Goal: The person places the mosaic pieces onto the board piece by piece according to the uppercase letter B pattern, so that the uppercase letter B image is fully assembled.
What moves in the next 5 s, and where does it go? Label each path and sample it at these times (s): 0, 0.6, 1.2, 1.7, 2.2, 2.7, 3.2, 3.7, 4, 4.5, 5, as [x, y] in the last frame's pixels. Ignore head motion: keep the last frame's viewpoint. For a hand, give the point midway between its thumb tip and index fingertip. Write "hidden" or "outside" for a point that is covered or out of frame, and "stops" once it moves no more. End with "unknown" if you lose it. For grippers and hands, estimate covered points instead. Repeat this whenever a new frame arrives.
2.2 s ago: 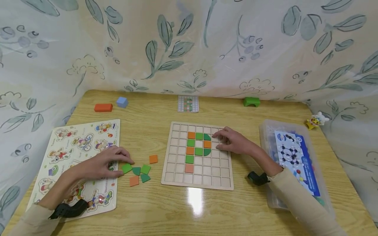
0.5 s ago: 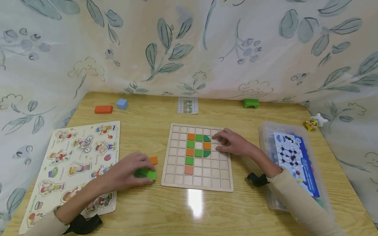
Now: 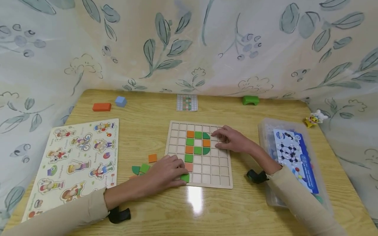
orange square tile: [152, 158] [152, 158] [152, 158] [152, 158] [152, 158] [152, 158] [152, 158] [152, 158] [151, 159] [151, 159] [161, 155]
left hand: [188, 180] [191, 180] [186, 177] [147, 153] [151, 155] [157, 160] [157, 160] [157, 160] [157, 160] [156, 162] [167, 159]

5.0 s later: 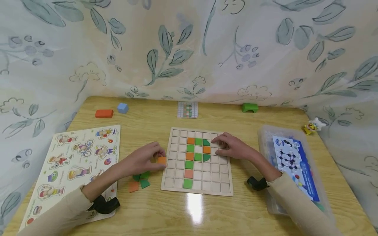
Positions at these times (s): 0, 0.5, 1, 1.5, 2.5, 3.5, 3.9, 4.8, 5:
orange square tile: [162, 161] [200, 163] stops
left hand: [168, 164] [203, 166] [202, 169] [202, 169] [138, 183] [137, 189] stops

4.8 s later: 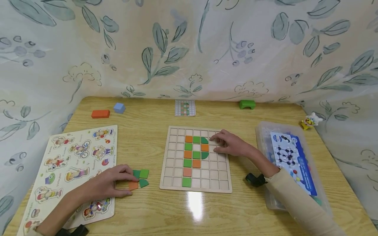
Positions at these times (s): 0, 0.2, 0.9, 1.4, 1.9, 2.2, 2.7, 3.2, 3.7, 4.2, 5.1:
salmon square tile: [133, 186] [134, 186] [174, 179] [196, 182] stops
dark green quarter-circle tile: [136, 173] [136, 173] [136, 173] [136, 173] [136, 173] [136, 173] [136, 173] [136, 173] [136, 173] [137, 173] [139, 160]
left hand: [136, 189] [135, 189] [176, 182] [197, 185] [197, 184] [198, 184] [151, 172] [139, 175] [141, 175] [140, 177] [144, 161]

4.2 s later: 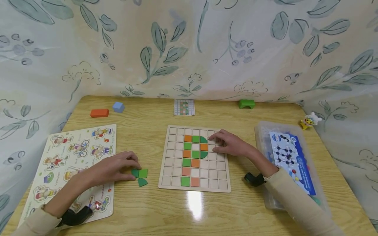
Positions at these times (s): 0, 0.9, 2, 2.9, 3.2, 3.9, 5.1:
dark green quarter-circle tile: [135, 172] [138, 160] [203, 162] stops
left hand: [139, 176] [143, 161] [209, 168] [187, 165] [155, 162] [144, 174] [145, 176]

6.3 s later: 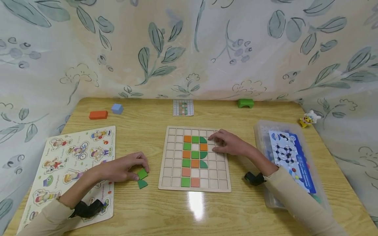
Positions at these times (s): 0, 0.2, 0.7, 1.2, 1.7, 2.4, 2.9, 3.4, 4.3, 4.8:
light green square tile: [142, 174] [142, 174] [155, 159] [202, 172] stops
dark green quarter-circle tile: [142, 184] [142, 184] [142, 184] [142, 184] [142, 184] [142, 184] [142, 184] [142, 184] [142, 180] [147, 172]
left hand: [145, 178] [145, 178] [158, 163] [204, 176] [206, 175] [202, 176] [152, 177] [146, 187] [146, 183] [154, 174]

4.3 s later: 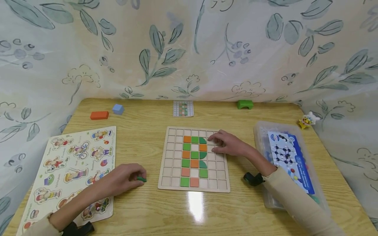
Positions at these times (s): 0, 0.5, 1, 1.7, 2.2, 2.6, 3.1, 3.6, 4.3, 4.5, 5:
dark green quarter-circle tile: [142, 179] [147, 172] [156, 172] [170, 173] [182, 174] [179, 177] [171, 174] [188, 174] [207, 180] [205, 179] [203, 179]
left hand: [145, 183] [154, 173] [156, 173] [170, 173] [185, 177] [182, 181] [175, 179] [192, 178] [213, 185] [210, 184] [209, 185]

